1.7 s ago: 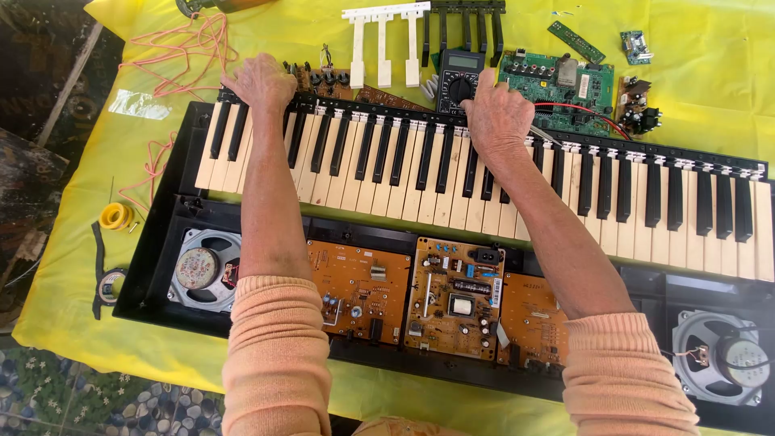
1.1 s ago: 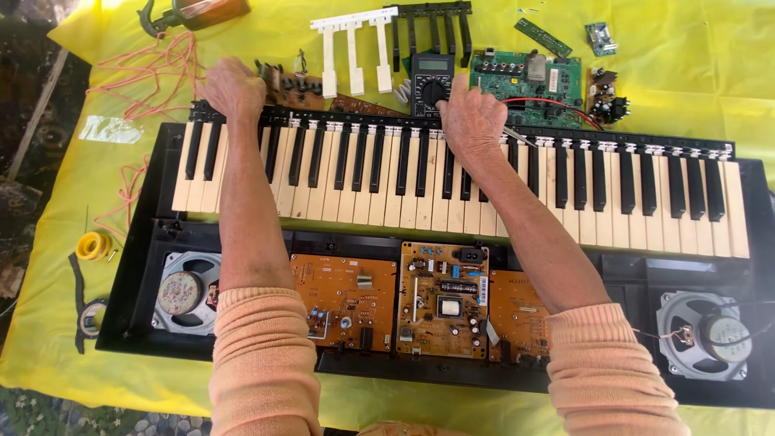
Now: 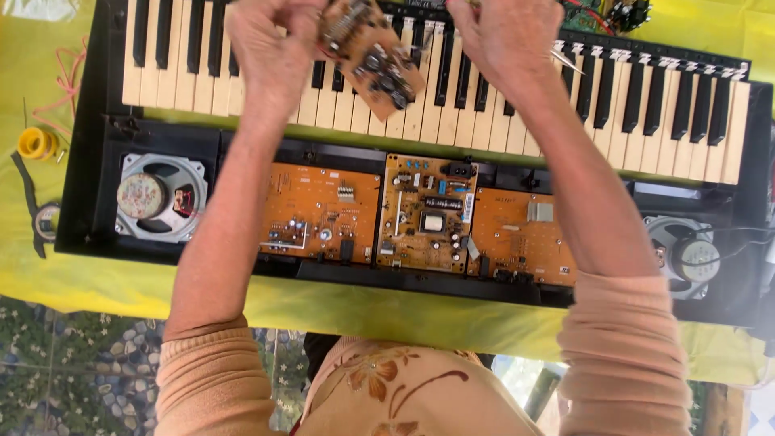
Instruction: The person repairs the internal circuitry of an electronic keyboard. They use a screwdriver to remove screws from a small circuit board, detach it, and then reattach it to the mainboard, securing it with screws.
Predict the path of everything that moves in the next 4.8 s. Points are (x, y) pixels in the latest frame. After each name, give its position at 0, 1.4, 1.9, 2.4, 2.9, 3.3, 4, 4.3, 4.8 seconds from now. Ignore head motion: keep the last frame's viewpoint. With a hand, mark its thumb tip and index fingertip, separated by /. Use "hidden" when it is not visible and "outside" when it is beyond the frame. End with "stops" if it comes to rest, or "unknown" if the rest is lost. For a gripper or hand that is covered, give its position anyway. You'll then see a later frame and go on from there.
brown circuit board with black knobs: (373, 58) (442, 140) (447, 140) (448, 140) (437, 133) (447, 132) (464, 125) (454, 102) (445, 129)
small narrow circuit board with green back: hidden (406, 135) (408, 135) (409, 140) (400, 146) (400, 137) (410, 135) (420, 138) (419, 119)
screwdriver with brass-capped handle: (556, 56) (559, 175) (539, 132) (486, 155) (471, 151) (472, 158) (521, 190) (489, 161) (444, 119)
left hand: (300, 7)/(316, 10) (396, 166)/(398, 111) (400, 162)/(409, 100) (392, 161)/(413, 111) (395, 166)/(411, 126) (403, 136)/(405, 136) (397, 138)/(410, 137) (402, 140)/(414, 141) (390, 128)/(400, 109)
right hand: (465, 7)/(475, 13) (453, 162)/(472, 107) (516, 128)/(516, 109) (485, 162)/(486, 148) (470, 152)/(469, 144) (473, 162)/(472, 152) (500, 181)/(502, 172) (428, 157)/(428, 114) (412, 143)/(418, 108)

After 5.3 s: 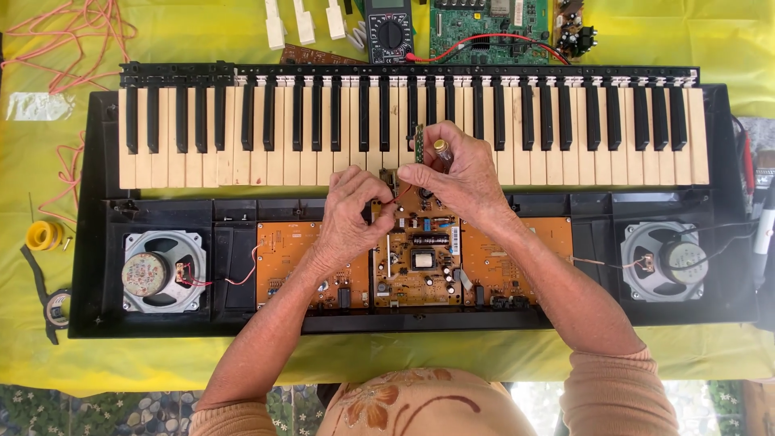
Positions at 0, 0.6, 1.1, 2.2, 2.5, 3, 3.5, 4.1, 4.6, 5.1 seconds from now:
small narrow circuit board with green back: (419, 145) (418, 156) (424, 169) (413, 185) (410, 189) (403, 189) (405, 198) (394, 177) (402, 167) (397, 169)
screwdriver with brass-capped handle: (442, 151) (437, 159) (446, 151) (428, 186) (420, 190) (463, 167) (455, 181) (436, 196) (448, 171) (447, 178)
left hand: (388, 204)/(386, 204) (394, 195)/(395, 192) (395, 192)/(399, 182) (392, 187)/(392, 185) (390, 188)/(393, 187) (393, 200)/(395, 197) (397, 202)/(400, 201) (388, 192)/(386, 193) stops
right hand: (401, 170)/(418, 153) (394, 182)/(411, 161) (404, 165)/(412, 154) (413, 193)/(413, 186) (416, 198)/(396, 177) (413, 187)/(409, 182) (409, 201)/(405, 192) (401, 188)/(413, 175) (411, 166)/(409, 154) (406, 165)/(401, 153)

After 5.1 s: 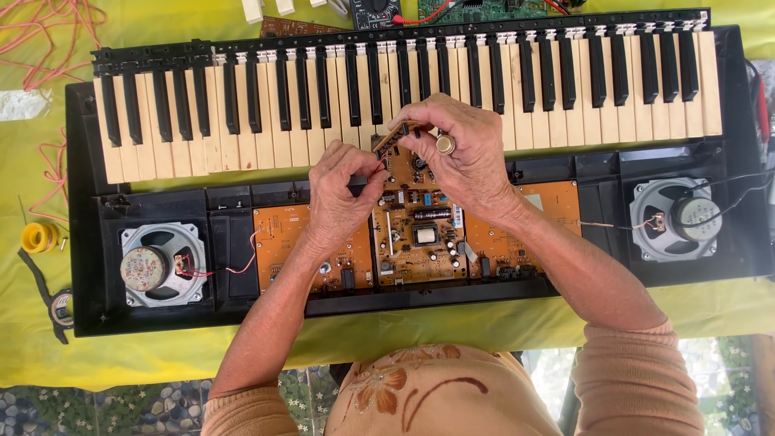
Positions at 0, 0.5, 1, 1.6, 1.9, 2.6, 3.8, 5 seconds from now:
small narrow circuit board with green back: (391, 138) (392, 132) (403, 125) (411, 149) (403, 143) (407, 173) (372, 130) (381, 133)
screwdriver with brass-capped handle: (446, 144) (448, 135) (460, 121) (471, 150) (462, 144) (464, 178) (417, 149) (412, 146)
left hand: (387, 169)/(380, 169) (385, 169)/(378, 166) (384, 170)/(382, 171) (390, 187)/(385, 189) (389, 179)/(388, 182) (393, 195)/(388, 191) (381, 166)/(375, 170) (384, 171)/(378, 177)
right hand: (401, 133)/(395, 119) (401, 124)/(396, 112) (412, 122)/(412, 100) (423, 146)/(418, 133) (414, 141)/(410, 125) (415, 172)/(408, 161) (376, 159)/(383, 154) (398, 163)/(387, 159)

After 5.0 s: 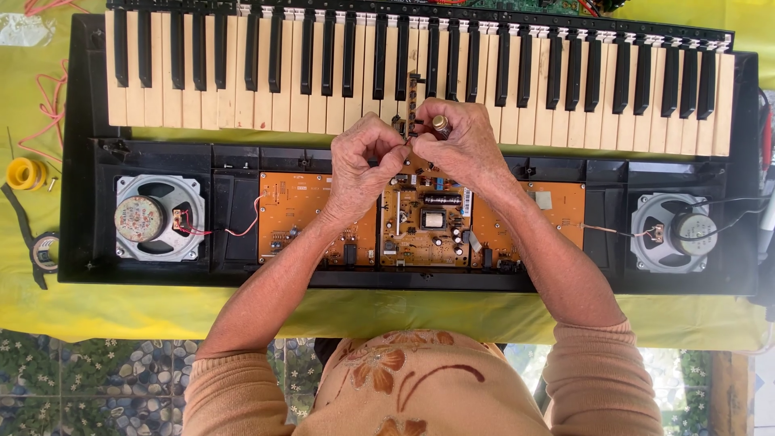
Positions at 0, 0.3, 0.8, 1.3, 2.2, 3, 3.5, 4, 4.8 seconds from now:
brown circuit board with black knobs: (424, 161) (424, 161) (424, 161) (424, 161) (453, 155) stops
small narrow circuit board with green back: (412, 105) (411, 105) (437, 112) (446, 127) (420, 128) (411, 140) (408, 140) (414, 137) (414, 137)
screwdriver with brass-capped handle: (440, 124) (445, 126) (478, 98) (483, 105) (435, 113) (458, 117) stops
left hand: (409, 144)/(403, 150) (408, 144)/(404, 147) (413, 149)/(412, 151) (413, 153)/(413, 152) (412, 160)/(407, 151) (410, 174)/(407, 136) (411, 174)/(409, 123) (401, 163)/(406, 155) (397, 166)/(398, 164)
right hand: (423, 139)/(413, 133) (425, 138)/(414, 132) (432, 107)/(433, 105) (450, 114)/(454, 110) (434, 121)/(422, 106) (418, 130)/(412, 117) stops

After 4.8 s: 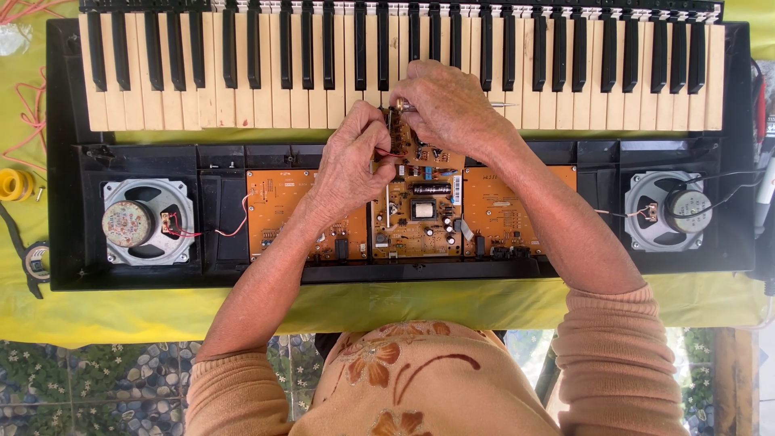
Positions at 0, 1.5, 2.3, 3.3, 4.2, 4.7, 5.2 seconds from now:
left hand: (379, 158)/(379, 156) (386, 160)/(390, 141) (377, 162)/(390, 143) (381, 159)/(392, 144) (379, 156)/(396, 148) (386, 156)/(398, 150) (379, 167)/(397, 155)

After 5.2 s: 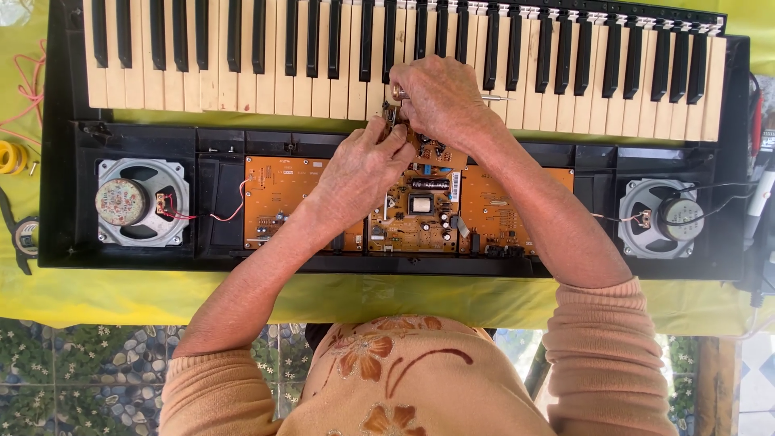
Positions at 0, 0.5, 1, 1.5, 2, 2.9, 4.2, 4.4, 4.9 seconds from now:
brown circuit board with black knobs: (431, 145) (431, 144) (427, 147) (423, 143) (423, 138) (388, 166) (386, 211) (389, 206) (385, 202)
small narrow circuit board with green back: (391, 117) (392, 113) (396, 121) (399, 126) (406, 122) (373, 139) (385, 183) (385, 185) (380, 180)
screwdriver with brass-capped handle: (446, 96) (453, 101) (450, 105) (457, 107) (462, 99) (435, 129) (459, 245) (450, 233) (444, 224)
left hand: (381, 160)/(400, 148) (384, 153)/(400, 139) (369, 159)/(394, 147) (374, 159)/(374, 137) (381, 147)/(378, 139) (386, 199)/(368, 123) (386, 245)/(374, 158) (394, 243)/(370, 155) (390, 237)/(366, 157)
right hand: (406, 106)/(405, 94) (417, 116)/(411, 109) (407, 134)/(409, 105) (409, 120)/(412, 100) (420, 103)/(424, 100) (392, 132)/(392, 130) (413, 222)/(404, 207) (397, 230)/(405, 214) (391, 214)/(401, 209)

